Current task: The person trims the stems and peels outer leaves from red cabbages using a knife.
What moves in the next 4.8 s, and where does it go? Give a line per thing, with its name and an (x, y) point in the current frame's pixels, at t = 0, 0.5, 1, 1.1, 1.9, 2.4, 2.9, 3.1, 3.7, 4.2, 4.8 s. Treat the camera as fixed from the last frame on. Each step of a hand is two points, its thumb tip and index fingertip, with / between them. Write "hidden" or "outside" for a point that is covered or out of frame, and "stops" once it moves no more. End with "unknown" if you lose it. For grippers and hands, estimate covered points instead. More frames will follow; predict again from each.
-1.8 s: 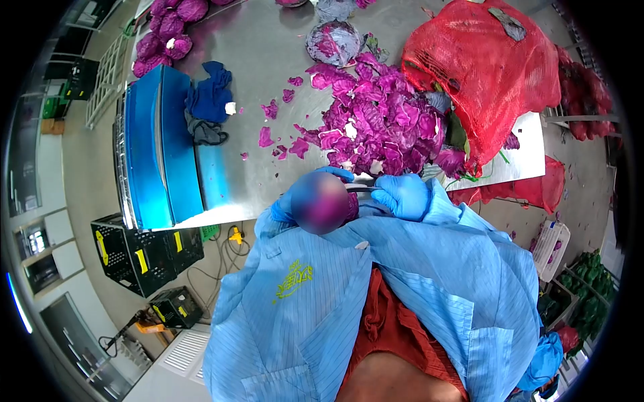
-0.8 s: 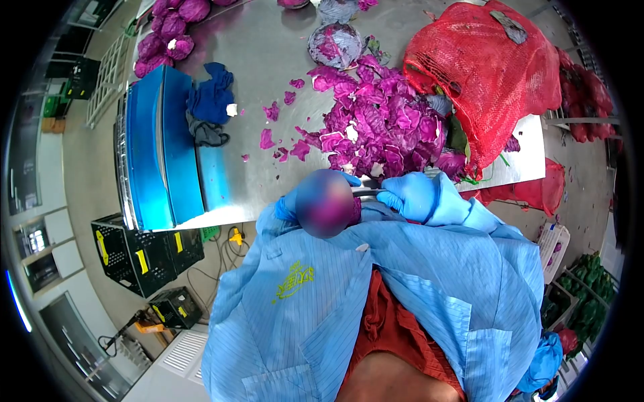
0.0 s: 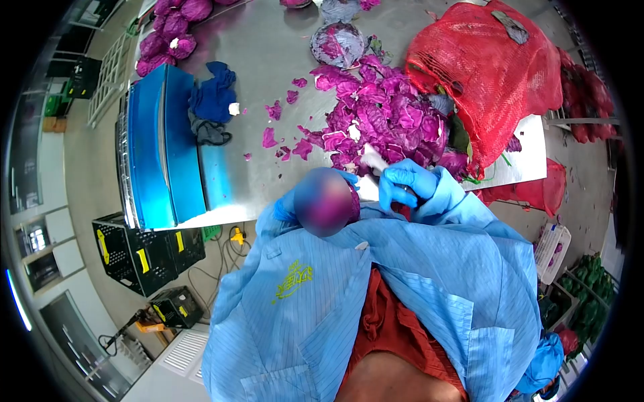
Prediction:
trimmed bright purple cabbage: (329, 203) (337, 192) (335, 192) (334, 189) (303, 157) (326, 127) (289, 118) (269, 101) (170, 15) (157, 20) (168, 8)
curved knife: (394, 185) (357, 152) (321, 168) (351, 157) (342, 127) (354, 120) (349, 85) (345, 94) hidden hidden hidden
left hand: (338, 194)/(354, 181) (344, 200)/(335, 160) (346, 196)/(326, 162) (346, 197)/(323, 162) (275, 148)/(298, 137) (288, 131)/(304, 121) (263, 114)/(292, 99) (236, 100)/(269, 84) (177, 3)/(153, 16) (163, 9)/(144, 17) outside
right hand: (389, 173)/(387, 198) (348, 168)/(347, 155) (339, 179)/(339, 164) (344, 168)/(344, 159) (327, 148)/(329, 122) (348, 111)/(343, 123) (339, 92)/(334, 94) (337, 101)/(334, 108) (315, 117)/(316, 118) (300, 113)/(302, 121) (313, 130)/(312, 129)

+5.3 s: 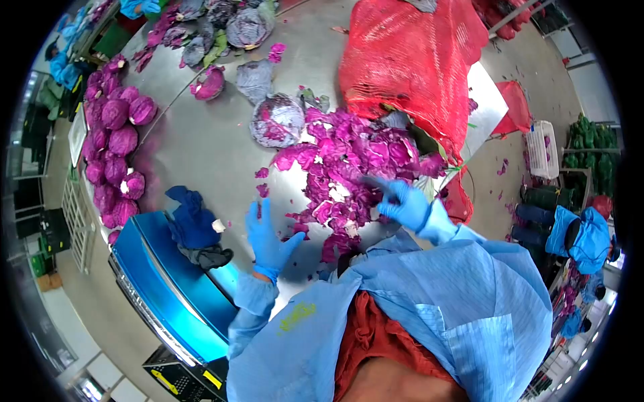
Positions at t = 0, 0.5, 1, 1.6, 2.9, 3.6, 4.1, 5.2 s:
curved knife: hidden hidden hidden hidden (382, 186) (322, 167) (354, 209) hidden
red cabbage with grey outer leaves: (277, 121) (277, 121) (277, 121) (277, 121) (281, 122) (307, 184) (328, 233) (333, 253)
pile of purple cabbage leaves: (352, 161) (353, 170) (395, 168) (449, 189) hidden hidden hidden hidden
left hand: (302, 233)/(265, 199) (359, 238)/(330, 204) (410, 200)/(398, 173) (449, 213)/(459, 191) (282, 106)/(250, 110) (299, 184)/(281, 172) (345, 239)/(317, 225) (350, 269)/(315, 251)
right hand: (380, 210)/(372, 179) (392, 171)/(376, 123) (428, 169)/(416, 131) (465, 211)/(472, 182) (385, 203)/(377, 186) (325, 191)/(317, 159) (350, 231)/(345, 226) (352, 262)/(337, 224)

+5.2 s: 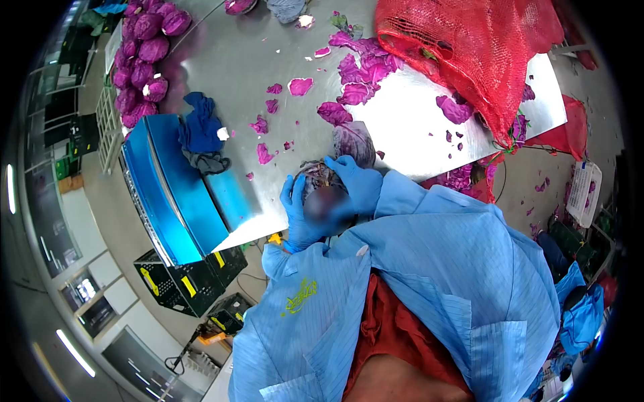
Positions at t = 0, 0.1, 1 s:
large grey-purple cabbage leaf: (353, 142) (353, 142) (399, 103)
left hand: (335, 212)/(301, 178) (335, 208)/(295, 179) (315, 204)/(287, 176)
right hand: (334, 203)/(332, 157) (331, 205)/(329, 161) (391, 120)/(382, 119)

